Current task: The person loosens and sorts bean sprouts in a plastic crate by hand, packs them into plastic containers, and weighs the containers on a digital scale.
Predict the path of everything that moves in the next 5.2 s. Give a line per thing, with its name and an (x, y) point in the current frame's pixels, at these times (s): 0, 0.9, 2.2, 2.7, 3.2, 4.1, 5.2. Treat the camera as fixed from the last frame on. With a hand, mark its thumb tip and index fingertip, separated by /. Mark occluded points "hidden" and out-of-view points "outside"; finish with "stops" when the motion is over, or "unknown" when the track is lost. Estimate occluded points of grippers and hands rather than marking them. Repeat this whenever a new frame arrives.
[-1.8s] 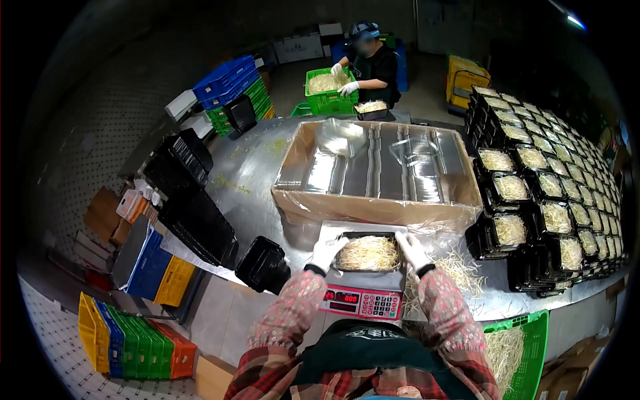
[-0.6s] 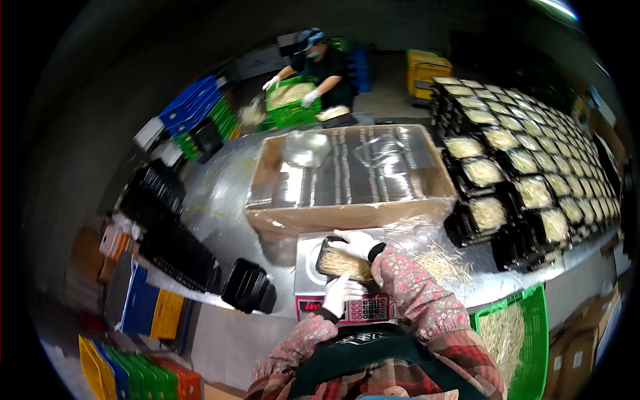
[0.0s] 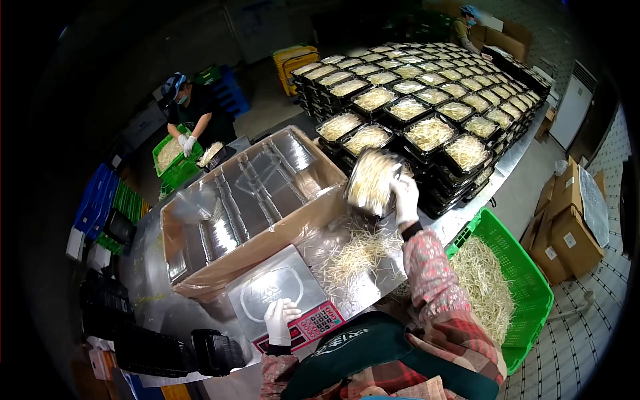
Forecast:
lidded black tray of bean sprouts: (375, 183) (469, 155) stops
black plastic tray: (212, 352) (204, 351) (368, 240) stops
left hand: (277, 300)/(287, 301) (214, 353)/(213, 359) (477, 297)/(479, 286) (465, 275)/(463, 270) (453, 286)/(439, 286) (479, 272)/(478, 267) (455, 265)/(453, 264)
right hand: (389, 184)/(395, 178) (364, 267)/(362, 263) (501, 313)/(517, 309) (518, 305)/(526, 298) (501, 272)/(508, 270) (498, 284)/(494, 277) (496, 291)/(491, 293)

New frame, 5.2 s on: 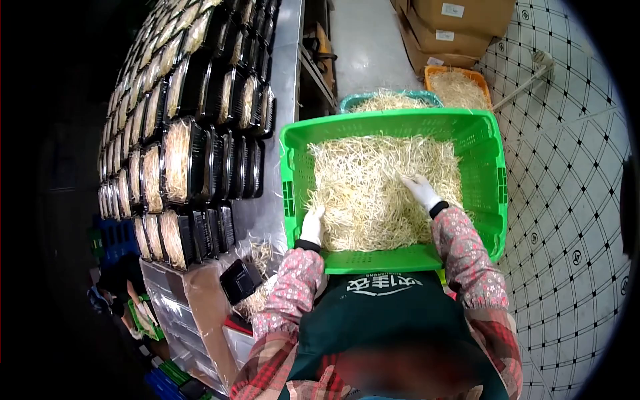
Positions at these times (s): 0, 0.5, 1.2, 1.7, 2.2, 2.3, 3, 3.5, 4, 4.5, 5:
bunch of bean sprouts: hidden hidden hidden hidden (366, 223) (366, 222) (373, 215) (370, 209) (369, 196) (373, 188) (379, 183)
left hand: (323, 208)/(325, 203) (349, 184)/(337, 182) (348, 186)/(338, 182) (340, 200)/(323, 184) (358, 226)/(356, 206) (354, 223)/(351, 204) (368, 228)/(361, 192) (363, 227)/(355, 188) (361, 219)/(349, 181) (355, 220)/(364, 200) (368, 205)/(374, 158)
right hand: (400, 180)/(401, 179) (369, 186)/(382, 171) (384, 178)/(391, 171) (371, 156)/(373, 140) (370, 230)/(366, 208) (375, 221)/(369, 204) (384, 225)/(371, 192) (386, 227)/(371, 186) (385, 211)/(377, 176) (382, 174)/(377, 149) (390, 209)/(386, 156)

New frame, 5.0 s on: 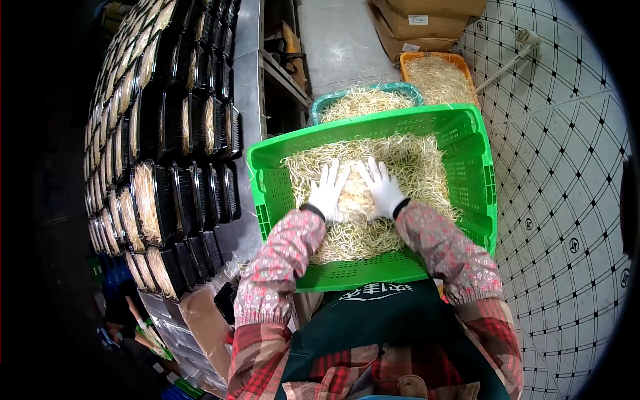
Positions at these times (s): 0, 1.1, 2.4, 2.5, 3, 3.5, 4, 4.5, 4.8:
black plastic tray: (227, 301) (227, 301) (227, 301) (227, 301) (233, 303) (233, 387) (245, 384) stops
bunch of bean sprouts: (356, 194) (357, 186) (352, 187) (353, 187) (291, 243) (234, 388) (245, 384) stops
left hand: (347, 218)/(348, 168) (345, 217)/(351, 185) (212, 325)/(208, 332) (213, 327)/(217, 332) (228, 314)/(224, 314) (237, 382)/(223, 381) (248, 379)/(234, 379) (247, 379)/(237, 378) (246, 390)/(235, 391)
right hand: (371, 219)/(360, 165) (371, 188)/(373, 154) (360, 202)/(358, 161) (361, 201)/(356, 163) (316, 254)/(294, 205) (239, 379)/(224, 377) (255, 382)/(236, 379) (240, 365)/(237, 361) (218, 359)/(217, 355)

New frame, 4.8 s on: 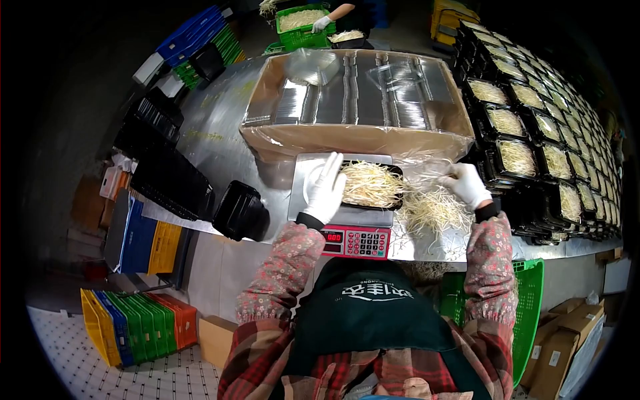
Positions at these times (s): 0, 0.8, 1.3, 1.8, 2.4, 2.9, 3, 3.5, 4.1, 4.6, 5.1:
black plastic tray: (369, 186) (369, 186) (369, 187) (372, 185) (368, 183) (372, 184) (371, 184) (356, 188) (370, 182) (362, 189) (360, 190)
clear plastic lid: hidden hidden hidden hidden hidden hidden hidden hidden (379, 184) (362, 189) (360, 189)
left hand: (343, 179)/(340, 157) (312, 169)/(311, 151) (375, 197)/(375, 172) (368, 195)/(363, 163) (370, 187)/(370, 173) (374, 183)/(369, 164) (372, 182)/(369, 168) (325, 159)/(334, 151) (354, 186)/(350, 164) (328, 175)/(328, 169) (328, 185)/(328, 182)
right hand: (439, 181)/(441, 180) (385, 185)/(383, 171) (396, 193)/(398, 183) (451, 187)/(454, 186) (361, 173)/(373, 172) (425, 125)/(427, 117) (435, 124)/(438, 116) (457, 88)/(452, 82) (410, 181)/(409, 161) (380, 165)/(382, 164) (390, 179)/(396, 182)

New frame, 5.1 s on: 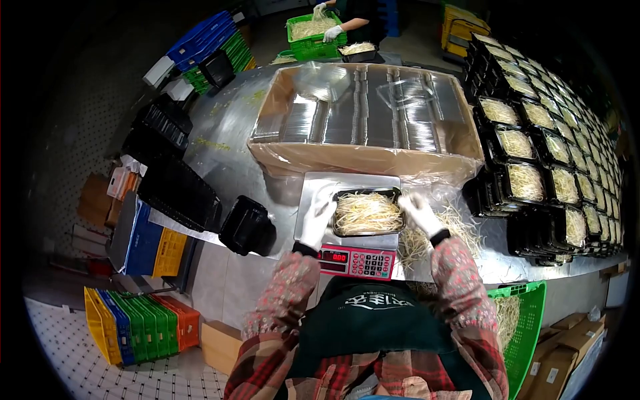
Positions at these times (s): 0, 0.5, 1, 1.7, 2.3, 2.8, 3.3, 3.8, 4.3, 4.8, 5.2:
black plastic tray: (367, 213) (367, 211) (363, 213) (365, 211) (455, 255) (493, 244) (495, 242) (496, 236) stops
black plastic tray: (245, 224) (245, 224) (245, 224) (245, 224) (245, 224) (245, 224) (245, 224) (248, 223) (250, 221) (359, 169) (450, 217)
clear plastic lid: (367, 212) (367, 210) (362, 211) (364, 211) (456, 255) (480, 248) (497, 242) (499, 236) stops
bunch of bean sprouts: (367, 214) (367, 212) (361, 214) (363, 213) (456, 256) (479, 248) (497, 242) (499, 236) stops
left hand: (335, 207)/(335, 204) (336, 223)/(334, 221) (336, 200)/(335, 194) (354, 229)/(364, 239) (368, 199)/(356, 175) (448, 266)/(455, 257) (428, 247)/(432, 241) (291, 203)/(271, 188) (253, 216)/(243, 217) (362, 207)/(361, 201) (437, 237)/(450, 230)
right hand: (397, 204)/(403, 206) (399, 219)/(408, 219) (352, 182)/(353, 175) (346, 187)/(349, 182) (473, 257)/(470, 254) (486, 240)/(492, 233) (502, 252)/(504, 255) (491, 256)/(506, 260) (475, 312)/(498, 312) (477, 316)/(488, 319) (472, 332)/(489, 328)

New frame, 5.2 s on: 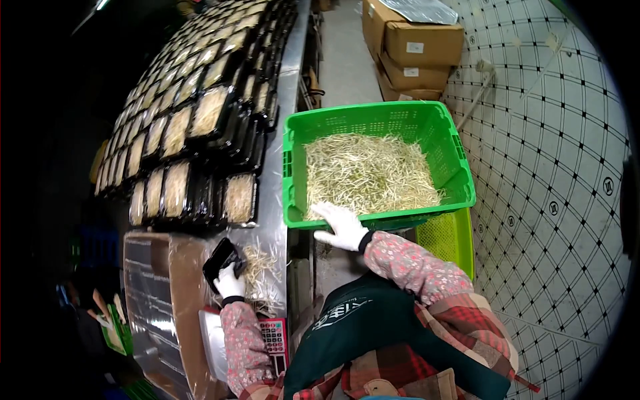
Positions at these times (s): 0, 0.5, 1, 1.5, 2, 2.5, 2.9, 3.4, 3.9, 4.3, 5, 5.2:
left hand: (241, 275)/(232, 262) (391, 194)/(383, 184) (409, 211)/(399, 214) (404, 200)/(397, 211) (400, 196)/(401, 206) (403, 200)/(406, 208) (379, 158)/(387, 156) (328, 174)/(330, 169) (344, 211)/(342, 200) (332, 154)/(328, 140) (328, 183)/(325, 190) (327, 176)/(333, 179)
right hand: (320, 233)/(318, 206) (411, 185)/(420, 168) (409, 189)/(423, 182) (410, 193)/(422, 192) (407, 199)/(415, 202) (409, 195)/(411, 186) (391, 143)/(387, 119) (381, 187)/(360, 177) (363, 210)/(350, 192) (348, 153)/(350, 138) (335, 155)/(344, 145) (331, 170)/(340, 168)

